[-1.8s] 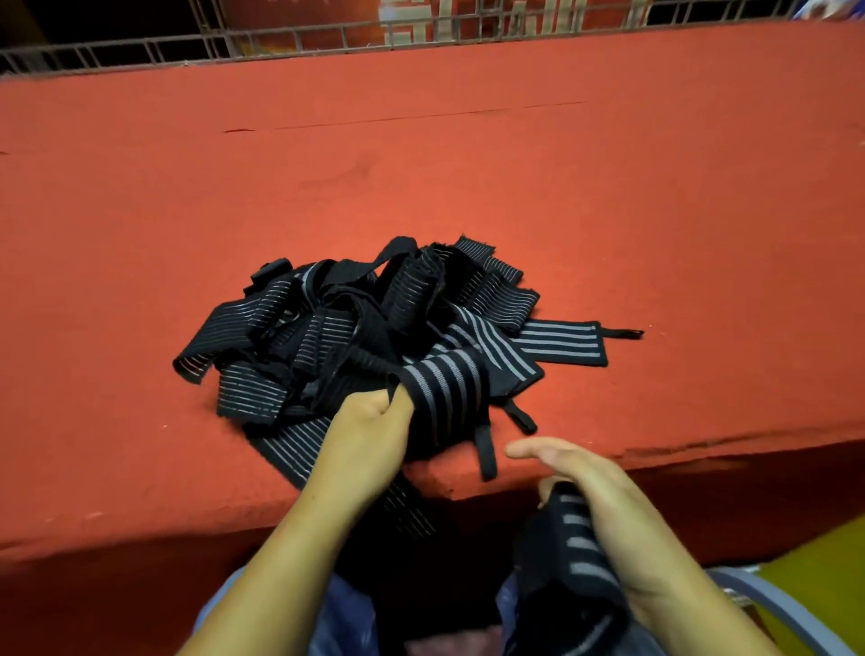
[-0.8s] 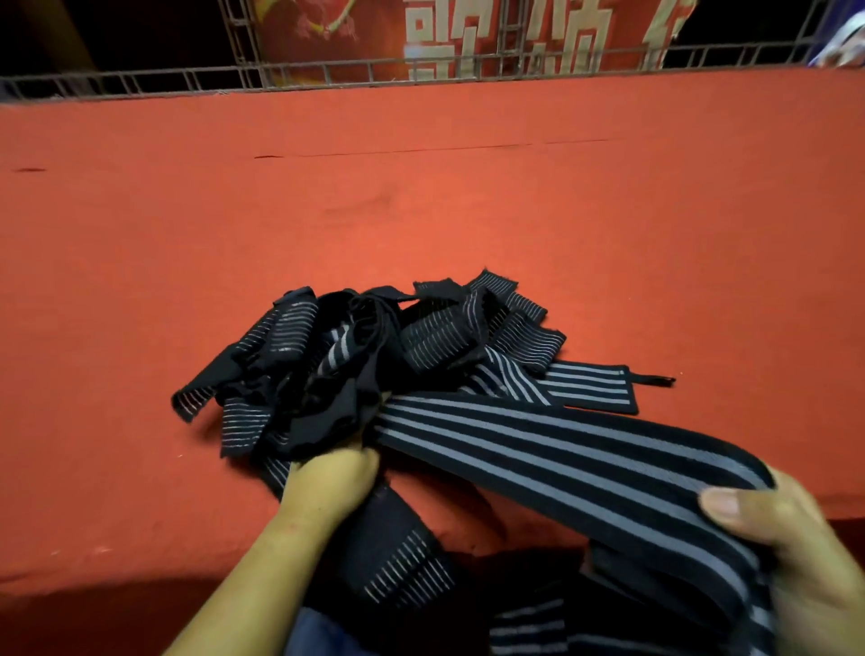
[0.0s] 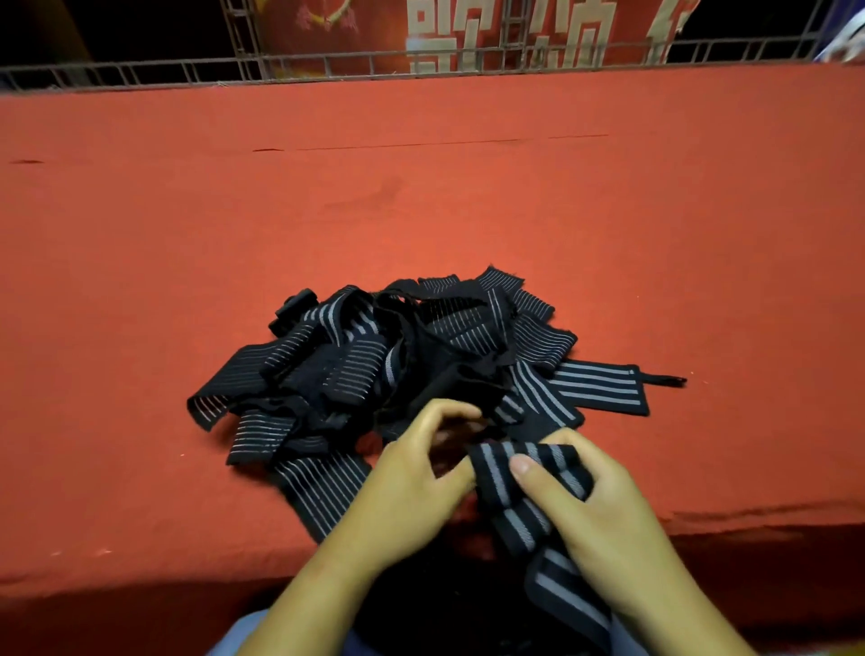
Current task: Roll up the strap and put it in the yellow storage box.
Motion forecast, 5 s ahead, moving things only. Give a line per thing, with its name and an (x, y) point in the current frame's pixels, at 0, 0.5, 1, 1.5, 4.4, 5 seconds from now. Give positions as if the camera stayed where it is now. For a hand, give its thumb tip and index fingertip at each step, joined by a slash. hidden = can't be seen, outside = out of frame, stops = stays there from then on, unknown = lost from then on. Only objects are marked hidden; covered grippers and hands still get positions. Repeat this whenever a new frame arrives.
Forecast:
black wrap with wide grey stripes: (568, 595) (568, 641) outside outside outside outside
black wrap with wide grey stripes: (520, 484) (521, 530) (502, 533) (502, 610) (427, 579) (449, 601)
left hand: (483, 456)/(488, 415) (502, 449)/(510, 442) (481, 477)/(503, 416) (469, 500)/(526, 458) (441, 444)/(458, 482) (434, 453)/(463, 451)
right hand: (512, 457)/(531, 481) (562, 571)/(559, 557) (580, 528)/(544, 488) (538, 553)/(539, 594) (686, 454)/(643, 455) (521, 547)/(516, 556)

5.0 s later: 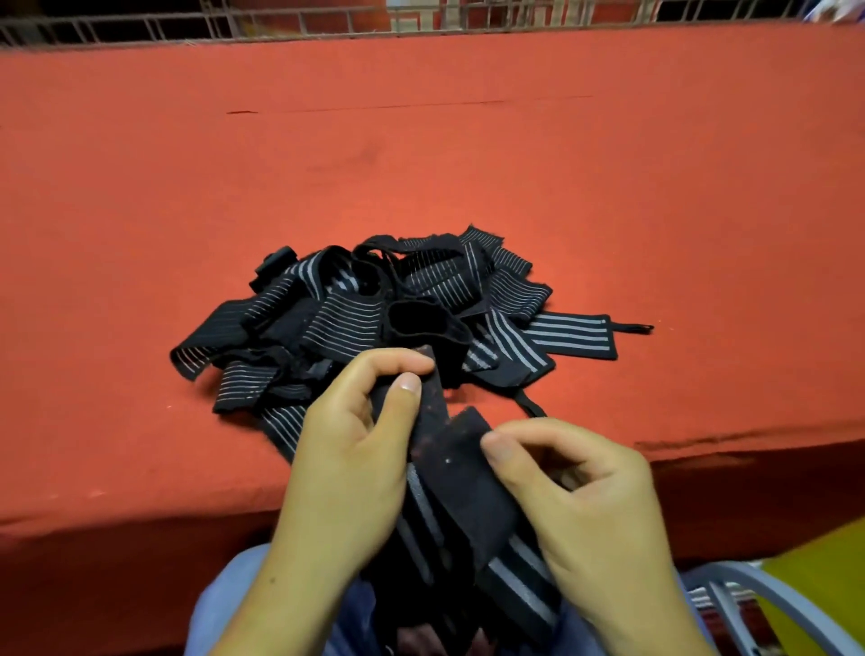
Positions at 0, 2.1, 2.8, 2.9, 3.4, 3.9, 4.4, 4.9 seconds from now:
black wrap with wide grey stripes: (507, 555) (468, 504) (463, 481) (461, 483) (459, 476) (459, 483) (460, 491) (453, 490)
black wrap with wide grey stripes: (422, 500) (427, 400) (455, 481) (453, 483) (454, 476) (453, 484) stops
left hand: (408, 377)/(434, 372) (458, 385)/(455, 335) (434, 388)/(456, 355) (435, 388)/(459, 356) (441, 392)/(473, 363) (425, 386)/(471, 362) (439, 375)/(470, 361) (429, 382)/(450, 382)
right hand: (483, 445)/(480, 454) (451, 527)/(459, 472) (489, 383)/(470, 366) (487, 384)/(470, 368) (474, 379)/(472, 363) (470, 382)/(473, 381) (474, 377)/(468, 404) (472, 412)/(454, 413)

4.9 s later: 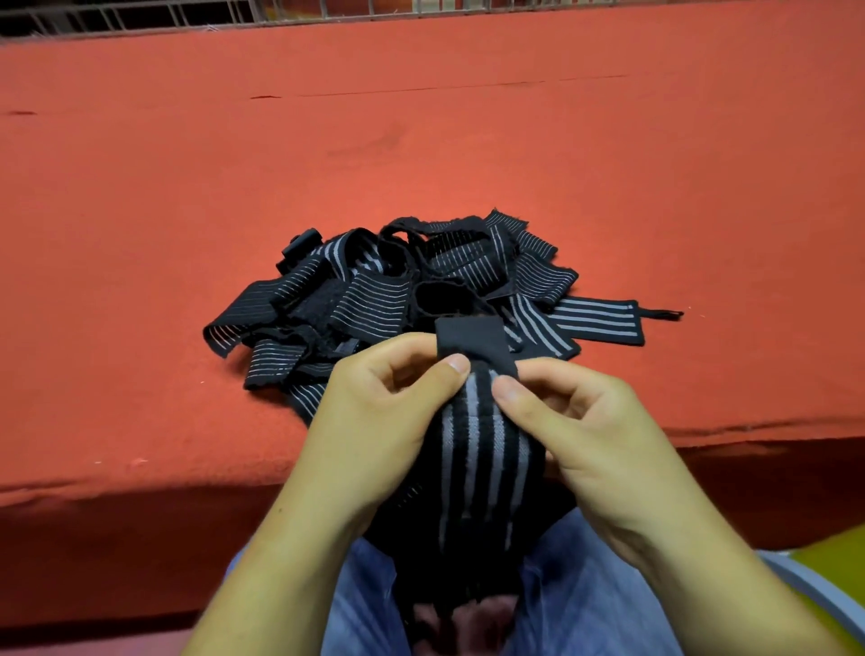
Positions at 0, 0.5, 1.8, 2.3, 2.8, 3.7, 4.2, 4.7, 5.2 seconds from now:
black wrap with wide grey stripes: (481, 467) (497, 475) (489, 496) (489, 481) (496, 453) (500, 463) (496, 430) (505, 447) (500, 414)
black wrap with wide grey stripes: (481, 467) (497, 475) (489, 496) (489, 481) (496, 453) (500, 463) (496, 430) (505, 447) (500, 414)
left hand: (458, 360)/(479, 360) (488, 375)/(500, 350) (490, 406)/(499, 362) (485, 407)/(492, 367) (500, 424)/(501, 351) (487, 433)/(497, 368) (484, 422)/(472, 344) (502, 455)/(512, 381) (490, 403)/(474, 337)
right hand: (501, 391)/(483, 391) (505, 385)/(483, 389) (486, 424)/(475, 382) (495, 411)/(479, 384) (517, 422)/(496, 390) (497, 394)/(476, 386) (496, 421)/(471, 383) (515, 412)/(493, 388) (488, 419)/(495, 369)

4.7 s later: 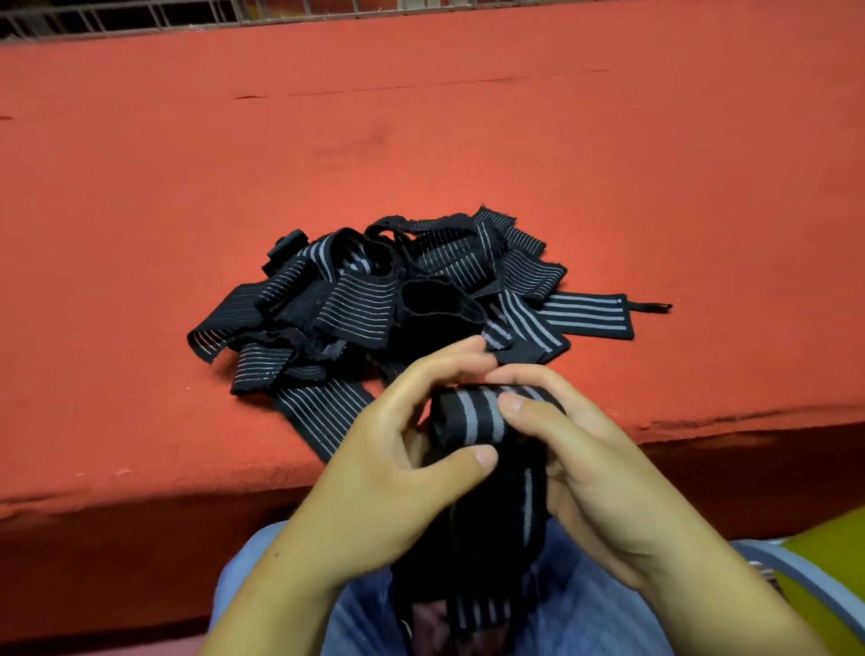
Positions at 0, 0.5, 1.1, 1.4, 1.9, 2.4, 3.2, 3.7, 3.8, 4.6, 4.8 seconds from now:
black wrap with wide grey stripes: (493, 446) (487, 413) (494, 420) (490, 430) (493, 420) (505, 419) (505, 428) (503, 417) (504, 416) (503, 416) (510, 415)
black wrap with wide grey stripes: (493, 446) (487, 413) (494, 420) (490, 430) (493, 420) (505, 419) (505, 428) (503, 417) (504, 416) (503, 416) (510, 415)
left hand: (491, 455)/(499, 379) (476, 402)/(461, 335) (467, 439)/(479, 388) (475, 426)/(469, 345) (491, 424)/(469, 343) (489, 455)/(494, 363) (490, 438)/(481, 375) (472, 463)/(488, 381) (474, 467)/(487, 390) (494, 476)/(478, 373) (504, 463)/(483, 371)
right hand: (503, 410)/(480, 387) (475, 419)/(481, 368) (502, 393)/(468, 375) (497, 428)/(474, 391) (498, 418)/(493, 377) (506, 400)/(477, 377) (493, 453)/(498, 373) (502, 399)/(474, 381) (489, 395)/(473, 381) (492, 445)/(497, 368) (495, 427)/(504, 379)

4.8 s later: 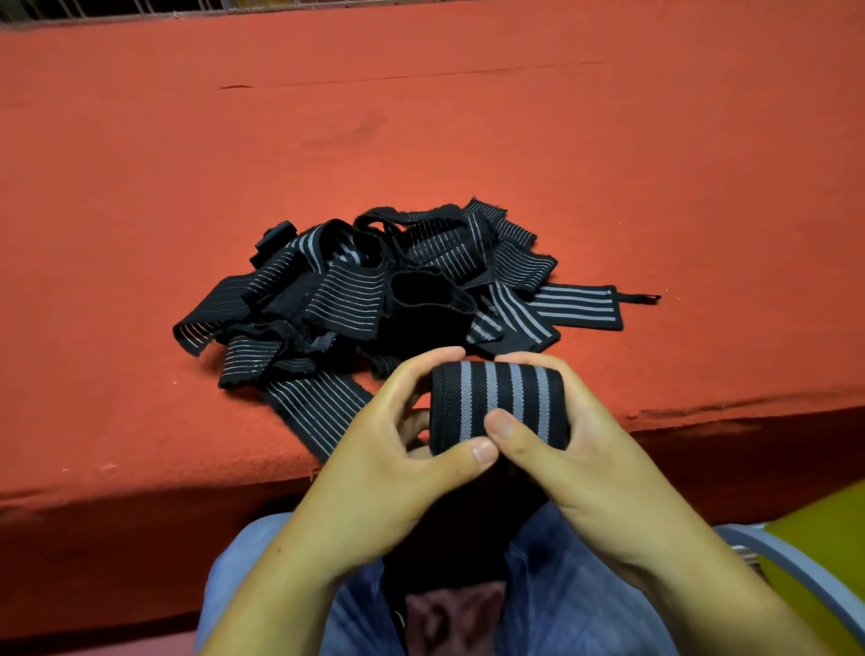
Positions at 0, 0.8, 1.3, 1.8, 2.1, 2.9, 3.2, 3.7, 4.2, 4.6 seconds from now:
black wrap with wide grey stripes: (499, 406) (791, 369) outside outside outside outside outside outside outside outside
black wrap with wide grey stripes: (499, 406) (791, 369) outside outside outside outside outside outside outside outside
left hand: (493, 453)/(472, 363) (744, 366)/(744, 291) outside outside outside outside outside outside outside outside
right hand: (484, 418)/(493, 371) (793, 393)/(727, 366) outside outside outside outside outside outside outside outside

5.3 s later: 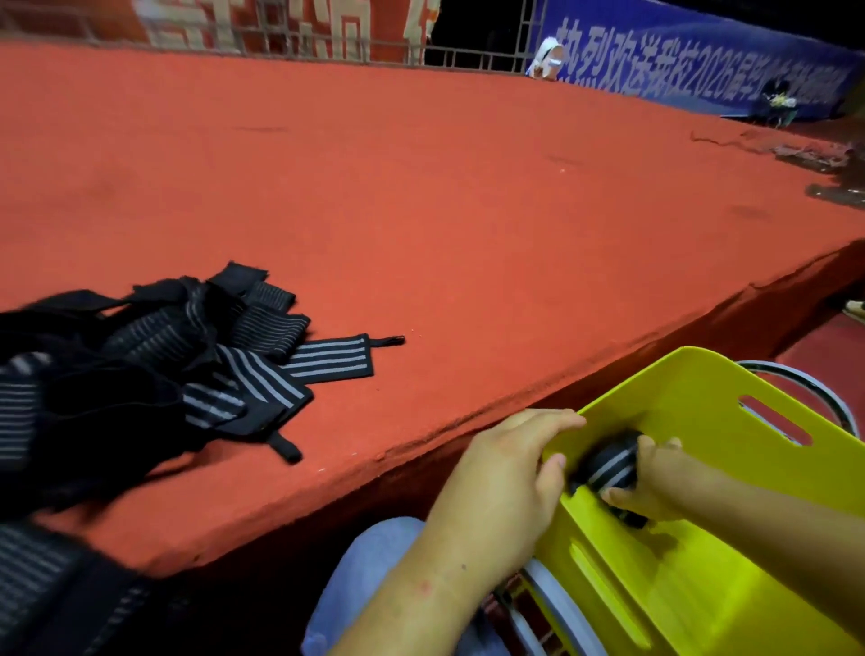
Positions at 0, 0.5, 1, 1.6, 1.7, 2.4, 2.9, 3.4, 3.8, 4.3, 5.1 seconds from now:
black wrap with wide grey stripes: (612, 471) (558, 495) hidden hidden hidden hidden hidden hidden hidden hidden hidden
black wrap with wide grey stripes: (612, 471) (558, 495) hidden hidden hidden hidden hidden hidden hidden hidden hidden
black strap with thin stripes: (108, 419) (108, 419) (120, 425) (170, 446) (195, 446) (205, 528) (64, 651) outside (155, 646) (284, 524) (164, 625)
black strap with thin stripes: (16, 422) (16, 422) (28, 423) (4, 433) (10, 434) outside (66, 445) (128, 484) (108, 503) (93, 516) outside
left hand: (557, 452)/(584, 411) (372, 416)/(387, 381) (82, 484)/(69, 451) (12, 475)/outside (9, 476)/outside outside outside (61, 506)/(75, 497) (49, 519)/(56, 505) outside (55, 534)/(121, 459)
right hand: (594, 491)/(646, 453) (462, 325)/(499, 354) (134, 470)/(116, 387) (208, 458)/(255, 458) (244, 452)/(284, 451) (185, 511)/(208, 464) outside (141, 546)/(128, 575) (139, 547)/(182, 598) (296, 441)/(311, 480) (147, 534)/(134, 566)

